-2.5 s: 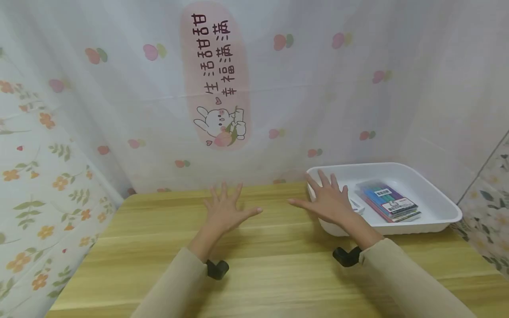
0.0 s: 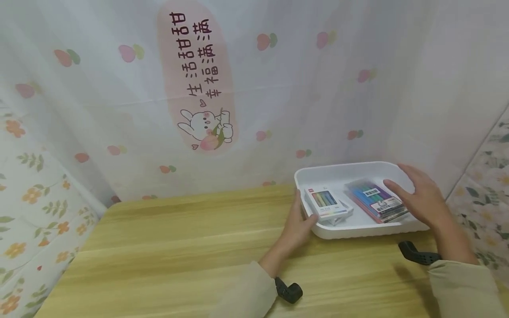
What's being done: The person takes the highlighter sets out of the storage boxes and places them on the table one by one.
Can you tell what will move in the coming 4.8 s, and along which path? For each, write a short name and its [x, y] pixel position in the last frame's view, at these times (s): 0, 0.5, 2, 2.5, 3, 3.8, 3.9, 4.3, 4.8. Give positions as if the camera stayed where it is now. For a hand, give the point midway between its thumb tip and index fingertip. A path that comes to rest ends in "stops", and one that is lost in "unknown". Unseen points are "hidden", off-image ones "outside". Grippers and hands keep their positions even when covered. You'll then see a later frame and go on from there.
white plastic storage tray: [363, 200] [359, 202] [341, 205] [329, 206] [325, 206] [321, 207] stops
white highlighter box with rainbow colors: [326, 201] [321, 203] [300, 208] [286, 209] [282, 209] stops
left hand: [310, 200] [304, 203] [281, 208] [267, 209] [262, 208] [261, 198] [263, 198] [272, 190] [277, 193]
right hand: [398, 173] [406, 184] [405, 189] unknown

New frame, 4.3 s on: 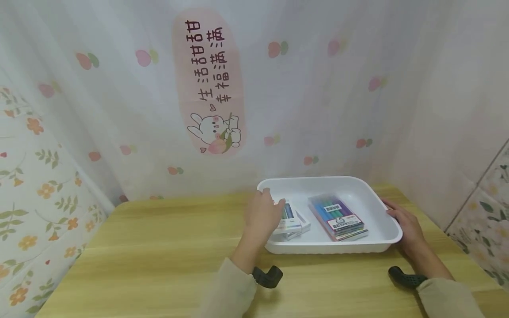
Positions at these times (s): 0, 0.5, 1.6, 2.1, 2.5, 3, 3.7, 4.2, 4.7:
white highlighter box with rainbow colors: [288, 215] [288, 215] [287, 212] [286, 211] [284, 211] [283, 208] [267, 202] [245, 198] [237, 201]
left hand: [278, 195] [283, 199] [289, 206] [286, 204] [282, 205] [281, 198] [266, 191] [243, 188] [234, 192]

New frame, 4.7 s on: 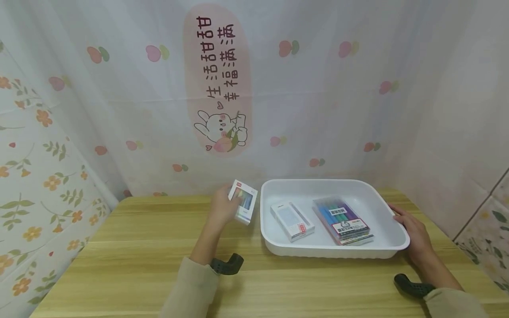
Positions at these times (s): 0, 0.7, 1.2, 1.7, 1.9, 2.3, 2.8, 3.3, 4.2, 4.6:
white highlighter box with rainbow colors: [243, 201] [241, 210] [241, 214] [241, 215] stops
left hand: [239, 191] [237, 199] [239, 205] [241, 212] [241, 213] [240, 217] [240, 220] [240, 223] [248, 204] [260, 201]

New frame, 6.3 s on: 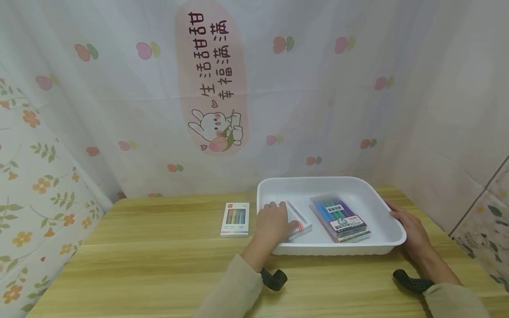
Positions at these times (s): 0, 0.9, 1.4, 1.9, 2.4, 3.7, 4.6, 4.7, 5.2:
white box with pale blue panel and red sticker: [293, 219] [293, 219] [298, 221] [300, 223] [302, 223] [305, 222] stops
left hand: [293, 219] [293, 219] [294, 223] [296, 228] [297, 229] [304, 218] [307, 215] stops

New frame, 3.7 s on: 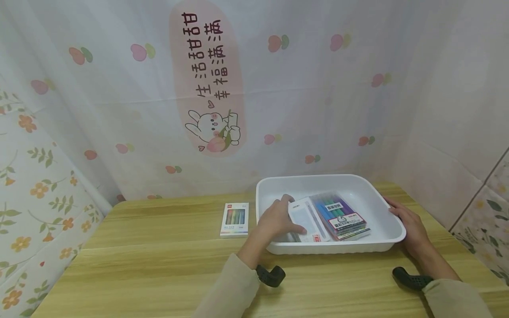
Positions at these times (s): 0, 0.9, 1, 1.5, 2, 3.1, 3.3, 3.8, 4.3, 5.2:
white box with pale blue panel and red sticker: [304, 221] [306, 221] [307, 221] [306, 220] [304, 220] [296, 209] [293, 206] [291, 195] [287, 191] [228, 191]
left hand: [303, 217] [306, 214] [306, 214] [307, 213] [305, 211] [294, 195] [290, 190] [286, 181] [281, 173] [219, 173]

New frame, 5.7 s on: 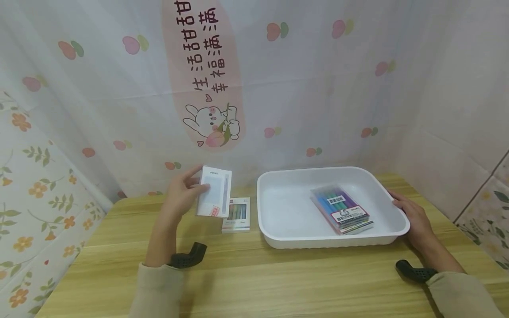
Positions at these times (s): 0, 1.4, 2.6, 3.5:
white highlighter box with rainbow colors: [237, 214] [237, 214] [246, 213] [248, 212]
white box with pale blue panel and red sticker: [214, 192] [210, 209] [219, 213] [222, 213]
left hand: [206, 175] [206, 193] [213, 203] [217, 204]

